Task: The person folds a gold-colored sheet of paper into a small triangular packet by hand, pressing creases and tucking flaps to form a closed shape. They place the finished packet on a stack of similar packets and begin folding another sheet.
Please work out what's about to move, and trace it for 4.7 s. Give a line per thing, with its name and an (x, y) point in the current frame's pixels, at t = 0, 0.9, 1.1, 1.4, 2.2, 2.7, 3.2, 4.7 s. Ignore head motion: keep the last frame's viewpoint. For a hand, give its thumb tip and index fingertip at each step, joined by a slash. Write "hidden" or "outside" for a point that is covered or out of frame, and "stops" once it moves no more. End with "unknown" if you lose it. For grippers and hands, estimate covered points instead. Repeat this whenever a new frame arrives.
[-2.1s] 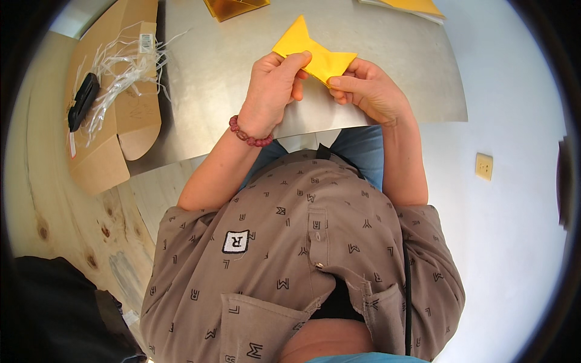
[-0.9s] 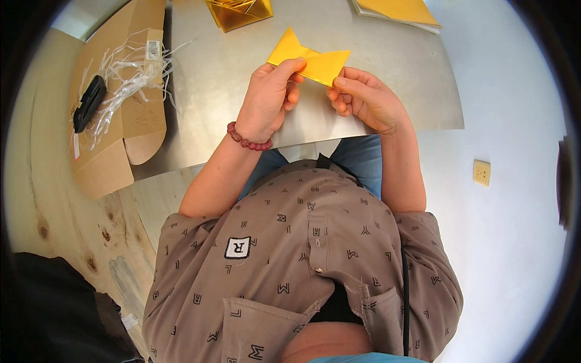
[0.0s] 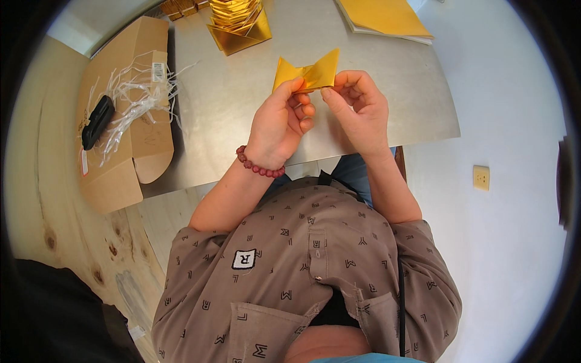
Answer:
folded gold paper packet: (307, 74) (303, 71) (304, 72) (306, 76) (306, 82) (318, 86) (317, 83) (308, 89)
left hand: (293, 79)/(300, 85) (294, 79)/(306, 84) (298, 80)/(307, 87) (297, 79)/(304, 87) (297, 83)/(302, 94) (314, 96)/(321, 100) (330, 110)/(334, 108) (317, 120)/(311, 124)
right hand: (322, 92)/(331, 81) (332, 92)/(334, 87) (333, 91)/(335, 90) (340, 92)/(334, 96) (327, 102)/(329, 109) (335, 96)/(330, 89) (331, 96)/(332, 96) (347, 100)/(354, 87)

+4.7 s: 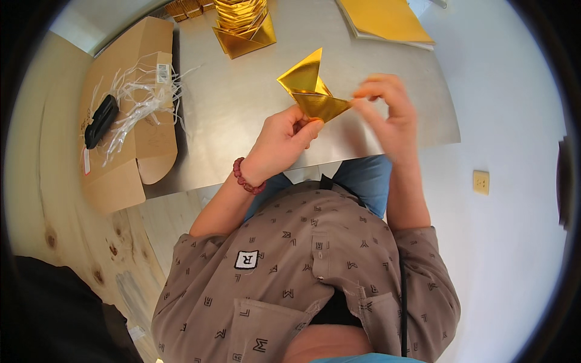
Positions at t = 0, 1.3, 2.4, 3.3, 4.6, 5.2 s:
folded gold paper packet: (311, 93) (313, 91) (315, 95) (310, 97) (314, 103) (309, 105)
left hand: (320, 124)/(314, 129) (272, 83)/(287, 84) (278, 87)/(290, 89) (294, 93)/(293, 88) (282, 83)/(312, 87) (304, 102)/(302, 88)
right hand: (350, 106)/(357, 93) (327, 103)/(334, 102) (323, 104)/(333, 101) (332, 104)/(329, 85) (335, 94)/(337, 96) (332, 95)/(333, 98)

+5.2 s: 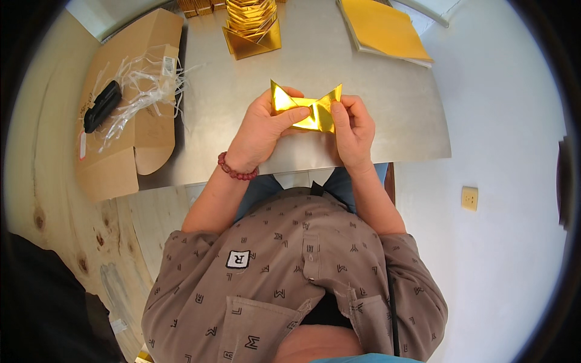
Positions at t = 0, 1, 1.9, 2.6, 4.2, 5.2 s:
folded gold paper packet: (308, 112) (308, 101) (305, 117) (297, 112) (290, 107) (284, 110)
left hand: (303, 108)/(302, 95) (327, 128)/(331, 119) (318, 147)/(321, 141) (231, 102)/(289, 99) (311, 136)/(317, 128) (308, 136)/(315, 128)
right hand: (331, 103)/(331, 106) (329, 108)/(341, 119) (382, 80)/(380, 104) (327, 93)/(317, 94) (310, 111)/(321, 120) (315, 114)/(325, 123)

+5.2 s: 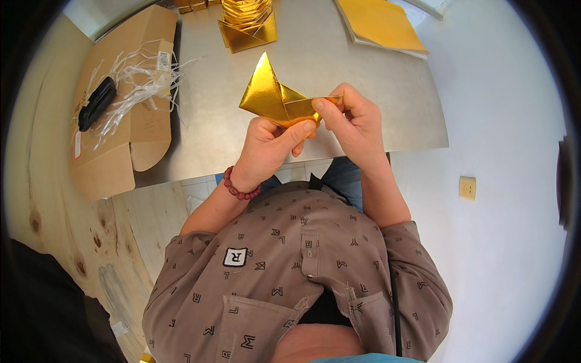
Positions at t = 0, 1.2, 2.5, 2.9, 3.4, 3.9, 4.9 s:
folded gold paper packet: (282, 101) (275, 101) (253, 38) stops
left hand: (307, 126)/(314, 118) (306, 120)/(309, 119) (239, 52)/(214, 34) (243, 43)/(220, 23) (240, 44)/(215, 23) (233, 43)/(206, 23) (275, 73)/(287, 66)
right hand: (313, 104)/(324, 112) (306, 103)/(317, 111) (277, 36)/(280, 32) (273, 41)/(278, 25) (271, 45)/(277, 24) (303, 47)/(302, 29) (381, 47)/(378, 37)

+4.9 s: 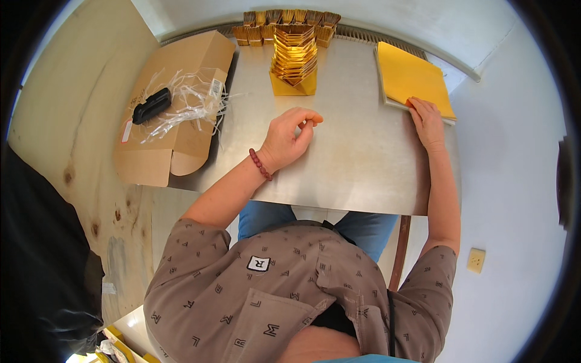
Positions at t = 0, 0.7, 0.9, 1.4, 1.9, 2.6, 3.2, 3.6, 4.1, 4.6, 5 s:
gold foil sheet with white back: (413, 80) (412, 79) (407, 83) (376, 139) (333, 157) (331, 176) (332, 170) (338, 165) (328, 174) (337, 180) (336, 191)
left hand: (307, 122)/(318, 119) (308, 124)/(316, 123) (313, 124)/(318, 111) (329, 141)/(334, 133) (292, 158)/(297, 151) (333, 150)/(336, 122) (334, 149)/(337, 128) (335, 148)/(342, 135) (342, 143)/(346, 122) (344, 165)/(350, 137) (369, 151)/(372, 143)
right hand: (412, 108)/(412, 99) (417, 110)/(418, 107) (421, 111)/(420, 106) (421, 117)/(422, 104) (342, 215)/(337, 184) (367, 209)/(355, 190) (381, 164)/(381, 157) (386, 156)/(387, 150) (388, 154)/(387, 152) (394, 155)/(395, 142) (386, 163)/(387, 159)

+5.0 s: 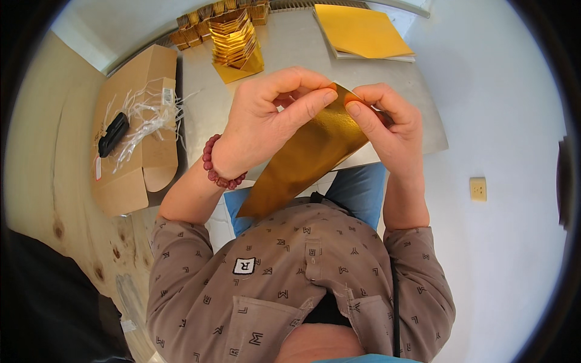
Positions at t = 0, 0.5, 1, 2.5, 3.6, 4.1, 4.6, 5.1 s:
gold foil sheet with white back: (307, 152) (304, 154) (306, 153) (333, 124) (315, 162) (322, 136) (318, 116) (309, 114)
left hand: (326, 99)/(327, 91) (327, 100)/(328, 97) (329, 98)/(328, 97) (310, 67)/(306, 66) (331, 100)/(326, 96) (321, 108)/(318, 106) (269, 110)/(270, 105) (255, 103)/(254, 100)
right hand: (349, 107)/(349, 104) (350, 111)/(349, 105) (352, 110)/(349, 105) (394, 75)/(382, 74) (352, 89)/(353, 84) (376, 71)/(374, 68) (412, 58)/(408, 57) (418, 60)/(411, 59)

